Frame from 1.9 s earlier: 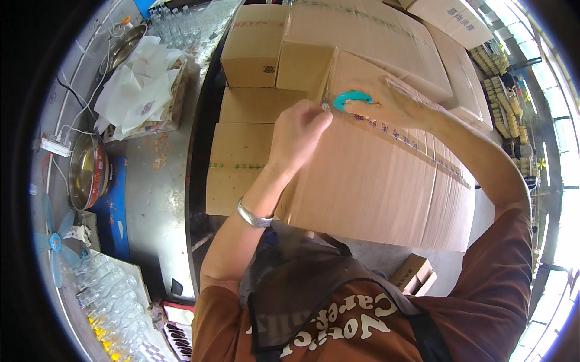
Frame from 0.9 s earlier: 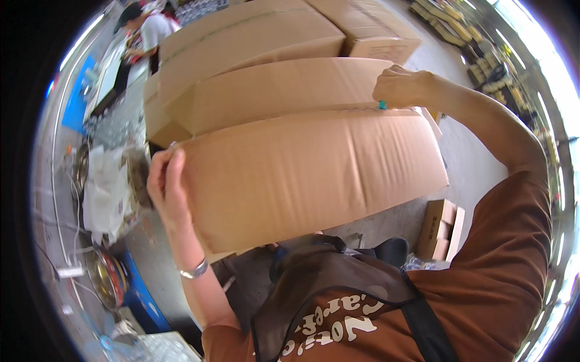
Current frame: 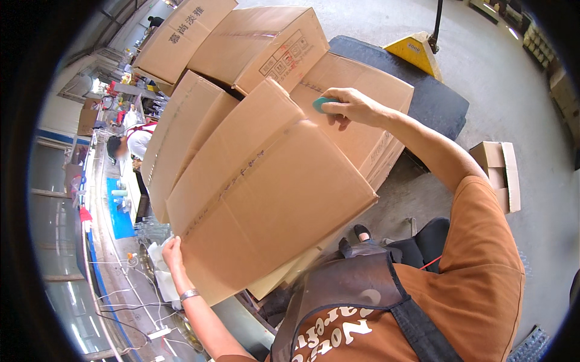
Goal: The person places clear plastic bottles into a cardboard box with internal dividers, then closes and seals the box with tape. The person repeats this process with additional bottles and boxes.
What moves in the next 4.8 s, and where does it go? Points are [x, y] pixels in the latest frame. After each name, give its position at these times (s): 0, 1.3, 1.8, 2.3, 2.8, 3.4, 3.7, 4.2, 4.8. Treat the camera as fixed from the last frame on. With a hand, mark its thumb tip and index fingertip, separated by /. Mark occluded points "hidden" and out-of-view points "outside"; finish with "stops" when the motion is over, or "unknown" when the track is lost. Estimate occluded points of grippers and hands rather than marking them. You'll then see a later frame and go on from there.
teal box cutter: [324, 104] [335, 99] [337, 137] hidden hidden hidden hidden hidden hidden
cardboard box with dividers: [263, 190] [263, 191] [261, 206] [262, 234] [259, 233] [248, 245] [264, 236] [263, 235] [259, 226]
left hand: [176, 236]/[176, 237] [139, 262]/[140, 255] [168, 326]/[174, 311] [268, 323]/[257, 308] [258, 299]/[245, 290] [175, 302]/[153, 296] [238, 318]/[200, 295] [234, 299]/[193, 285] [242, 300]/[206, 286]
right hand: [320, 104]/[326, 113] [334, 103]/[335, 98] [370, 73]/[357, 68] [323, 283]/[302, 272] [266, 249]/[266, 224] [335, 151]/[362, 110] [344, 177]/[370, 137] [354, 172]/[370, 140] [369, 159]/[377, 137]

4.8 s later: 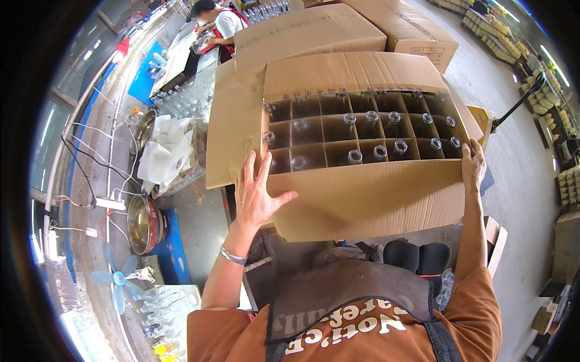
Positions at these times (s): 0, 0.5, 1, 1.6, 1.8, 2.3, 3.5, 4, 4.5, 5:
bunch of clear bottles: [285, 164] [285, 164] [285, 164] [285, 164] [308, 153] [312, 130] outside outside outside outside
bunch of clear bottles: [368, 154] [368, 154] [368, 154] [368, 154] [371, 151] [370, 141] [165, 324] [190, 349] [198, 356] [199, 356]
left hand: [294, 195]/[268, 153] [288, 184]/[260, 168] [300, 189]/[260, 145] [299, 176]/[297, 147] [320, 174]/[329, 153] [331, 149]/[329, 132] outside [189, 357]/[186, 359] [188, 361]/outside outside
right hand: [467, 145]/[473, 139] [470, 149]/[469, 147] [467, 133]/[472, 129] [384, 155]/[377, 128] [373, 162]/[357, 139] [373, 158]/[366, 136] [162, 309]/[154, 308] [187, 344]/[181, 343] [189, 353]/[185, 352] [195, 358]/[186, 355]

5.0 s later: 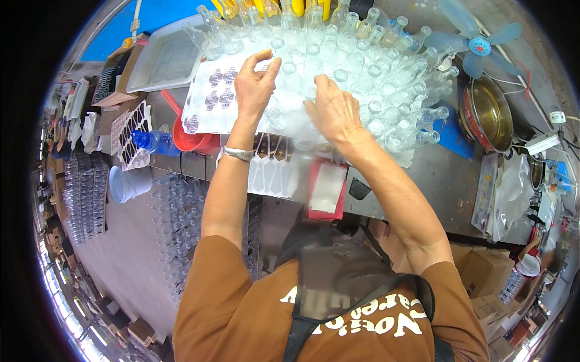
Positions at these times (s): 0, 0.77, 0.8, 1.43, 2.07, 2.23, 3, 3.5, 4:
bunch of clear bottles: [313, 122] [304, 118] [306, 118] [297, 117] hidden hidden hidden hidden hidden
bunch of clear bottles: [434, 358] [434, 358] [434, 358] [434, 358] [434, 358] [434, 358] [430, 359] outside [503, 239]
left hand: [281, 63]/[270, 55] [311, 141]/[291, 125] [311, 141]/[291, 124] [302, 148]/[283, 136] [443, 275]/[454, 268] [441, 346]/[453, 345] outside outside [524, 253]/[529, 239]
right hand: [308, 104]/[319, 84] [289, 102]/[310, 70] [290, 99]/[310, 71] [291, 91]/[299, 76] [476, 335]/[489, 341] outside outside outside unknown

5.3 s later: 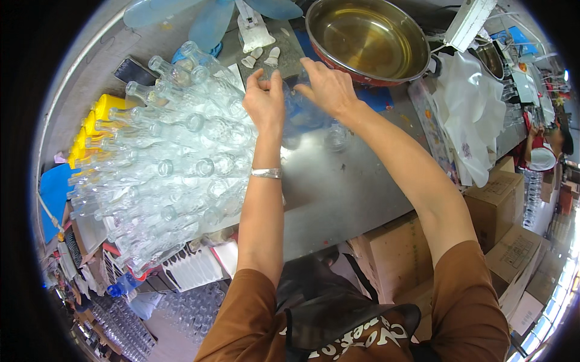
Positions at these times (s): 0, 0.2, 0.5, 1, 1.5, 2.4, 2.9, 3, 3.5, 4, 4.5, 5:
cardboard box with dividers: [439, 353] [439, 353] [439, 353] [439, 353] [439, 353] [442, 340] [437, 330] stops
bunch of clear bottles: [322, 118] [312, 112] [302, 102] [298, 97] [308, 92] stops
bunch of clear bottles: hidden hidden hidden hidden hidden [471, 349] [471, 349] [472, 336] [474, 329] [479, 340] [474, 333] [481, 357]
bunch of clear bottles: hidden hidden hidden hidden hidden [458, 340] [458, 339] [458, 339] [456, 341] [459, 349] outside [422, 354]
left hand: [278, 73]/[263, 74] [270, 74]/[262, 73] [267, 88]/[260, 80] [328, 178]/[329, 167] [461, 337]/[470, 324] outside/[430, 358] [463, 348]/[479, 339] [464, 336]/[477, 327] [469, 329]/[475, 319] [479, 338]/[484, 332] [471, 331]/[474, 325] [511, 358]/[511, 353]
right hand: [295, 89]/[306, 67] [288, 93]/[300, 73] [286, 75]/[297, 66] [310, 77]/[316, 69] [488, 329]/[498, 316] [493, 332]/[498, 330] [460, 344]/[469, 340] [457, 346]/[465, 342] [458, 346]/[460, 348] outside outside [456, 350]/[456, 346]

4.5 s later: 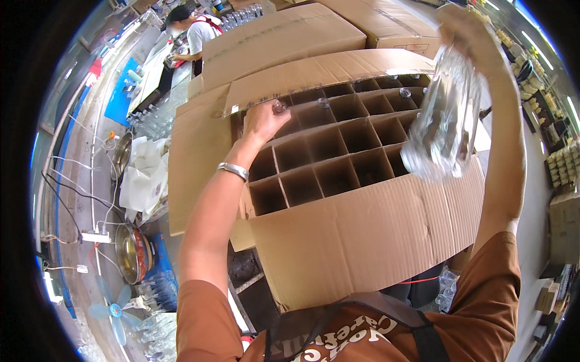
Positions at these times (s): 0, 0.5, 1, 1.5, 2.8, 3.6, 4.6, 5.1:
bunch of clear bottles: [276, 110] [249, 98] [230, 205] [178, 313] [150, 271] stops
bunch of clear bottles: [444, 118] [379, 161] [359, 155] [377, 142] [161, 248] [153, 243] [148, 239] [146, 241]
left hand: [283, 112]/[276, 110] [206, 30]/[218, 29] [193, 54]/[199, 80] [134, 289]/[137, 287] [143, 266]/[139, 268] [149, 284]/[142, 284] [153, 311]/[151, 311] [152, 308]/[151, 307]
right hand: [429, 24]/[425, 28] [328, 118]/[335, 112] [310, 121]/[323, 117] [307, 89]/[312, 75] [145, 261]/[141, 254] [135, 248]/[134, 240] [130, 230]/[131, 224] [136, 232]/[137, 228]

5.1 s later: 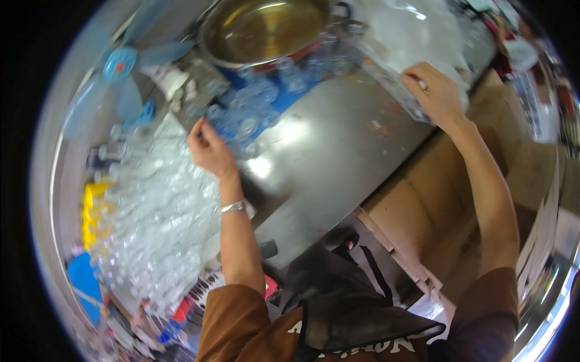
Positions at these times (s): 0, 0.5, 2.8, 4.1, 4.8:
bunch of clear bottles: hidden hidden [336, 212] [262, 147] [262, 147]
bunch of clear bottles: hidden hidden hidden [300, 89] [440, 172]
left hand: [205, 125]/[204, 121] [413, 211]/[417, 189] [428, 258]/[426, 238] [286, 120]/[278, 107] [471, 220]/[484, 202]
right hand: [407, 80]/[409, 77] [551, 304]/[555, 301] unknown

